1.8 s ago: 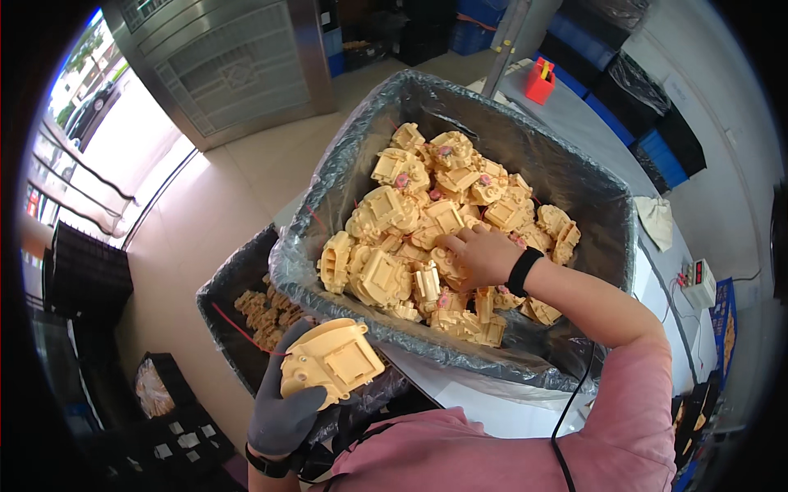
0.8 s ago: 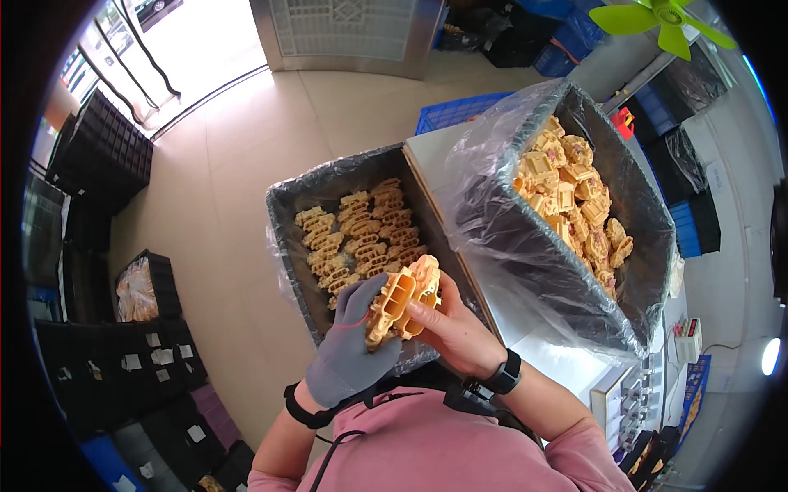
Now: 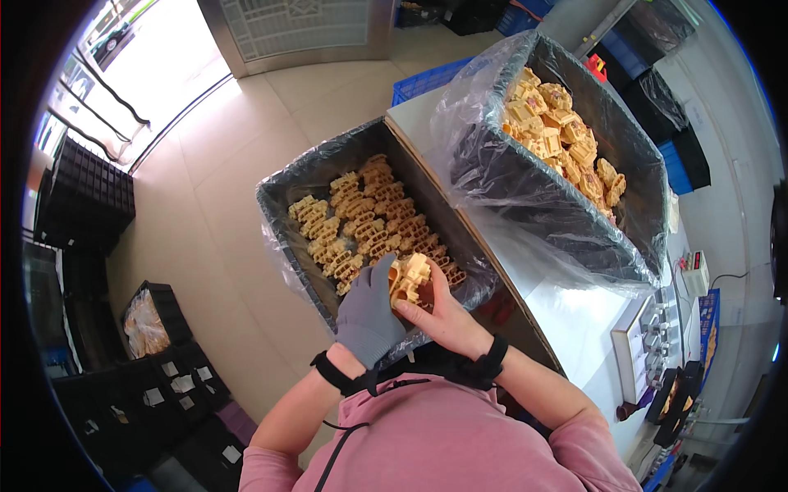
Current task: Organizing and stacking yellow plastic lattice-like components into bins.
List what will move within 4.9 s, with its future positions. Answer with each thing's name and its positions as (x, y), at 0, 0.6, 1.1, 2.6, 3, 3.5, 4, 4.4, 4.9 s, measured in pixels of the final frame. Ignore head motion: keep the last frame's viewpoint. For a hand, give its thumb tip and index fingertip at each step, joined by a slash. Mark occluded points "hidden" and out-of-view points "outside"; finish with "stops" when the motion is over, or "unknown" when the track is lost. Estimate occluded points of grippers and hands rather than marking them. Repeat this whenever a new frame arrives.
yellow plastic housing: (401, 283) (389, 303) (383, 326) hidden hidden hidden hidden hidden hidden
yellow plastic housing: (417, 274) (397, 295) hidden hidden hidden hidden hidden hidden hidden
left hand: (404, 311)/(386, 258) (392, 323)/(378, 289) (390, 337)/(370, 315) (351, 305)/(348, 302) (357, 310)/(353, 309) (351, 302)/(348, 302) (373, 267)/(365, 267) (275, 305)/(275, 289) (300, 247)/(282, 212)
right hand: (400, 305)/(422, 257) (478, 314)/(475, 301) (509, 320)/(504, 309) (432, 295)/(427, 291) (381, 300)/(377, 298) (380, 305)/(377, 302) (384, 287)/(380, 282) (543, 244)/(533, 242) (588, 148)/(584, 135)

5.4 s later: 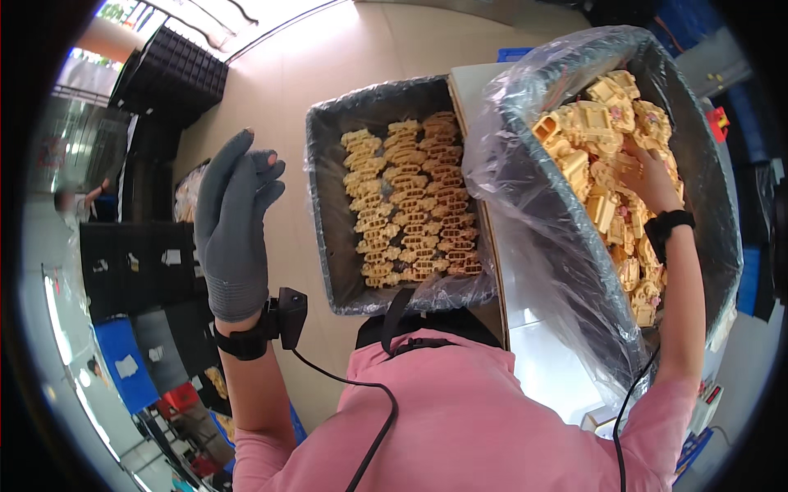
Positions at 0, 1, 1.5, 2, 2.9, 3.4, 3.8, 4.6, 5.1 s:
left hand: (245, 171)/(255, 143) (334, 376)/(340, 372) (310, 382)/(318, 372) (299, 384)/(307, 377) (305, 364)/(309, 356) (315, 358)/(322, 348) (305, 364)/(315, 353) (325, 356)/(335, 343) (331, 357)/(347, 344)
right hand: (625, 175)/(628, 147) (365, 329)/(397, 337) (321, 333)/(353, 321) (287, 332)/(290, 312) (320, 362)/(324, 353) (319, 338)/(324, 333) (323, 339)/(327, 334) (299, 346)/(301, 334) (432, 319)/(438, 301)

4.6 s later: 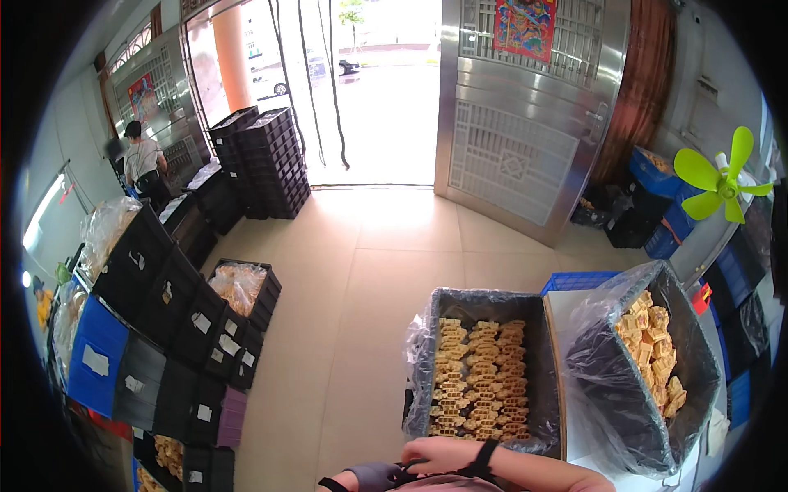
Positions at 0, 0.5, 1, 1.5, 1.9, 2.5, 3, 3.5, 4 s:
yellow plastic housing: hidden hidden (644, 325) (615, 330) (633, 367) (572, 387) (607, 360) (597, 371) (582, 378)
yellow plastic housing: hidden hidden (617, 332) (617, 332) (617, 332) (618, 331) (645, 340) (629, 353) (609, 370)
left hand: (399, 487)/(406, 479) (421, 485)/(426, 480) (433, 473)/(424, 466) (522, 399)/(522, 389) (612, 370)/(613, 371) (579, 344)/(597, 355) (619, 332)/(624, 331) (614, 347)/(611, 343) (612, 374)/(624, 354)
right hand: (411, 468)/(407, 460) (571, 422)/(570, 415) (677, 344)/(676, 342) (619, 341)/(621, 323) (643, 382)/(648, 353) (622, 338)/(623, 323) (638, 361)/(654, 345) (637, 380)/(647, 362) (655, 345)/(651, 339)

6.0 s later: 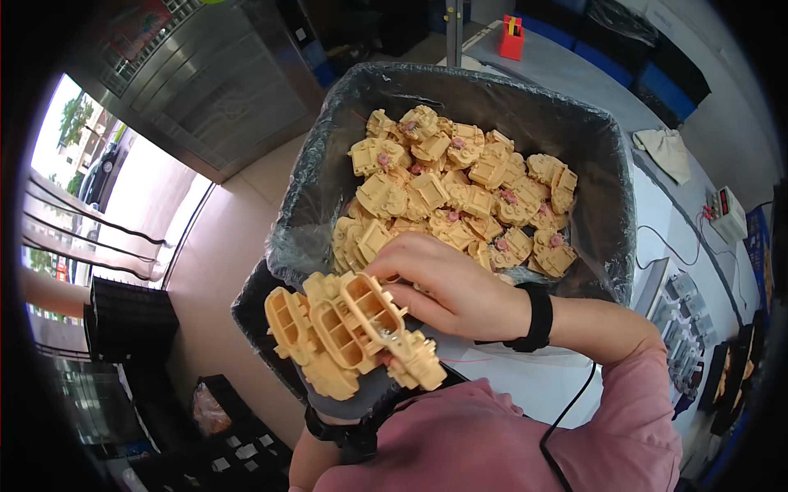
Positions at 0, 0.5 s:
yellow plastic housing: (302, 338) (317, 352)
left hand: (387, 347)/(351, 300) (418, 359)/(376, 301)
right hand: (386, 300)/(367, 282) (398, 289)/(359, 261)

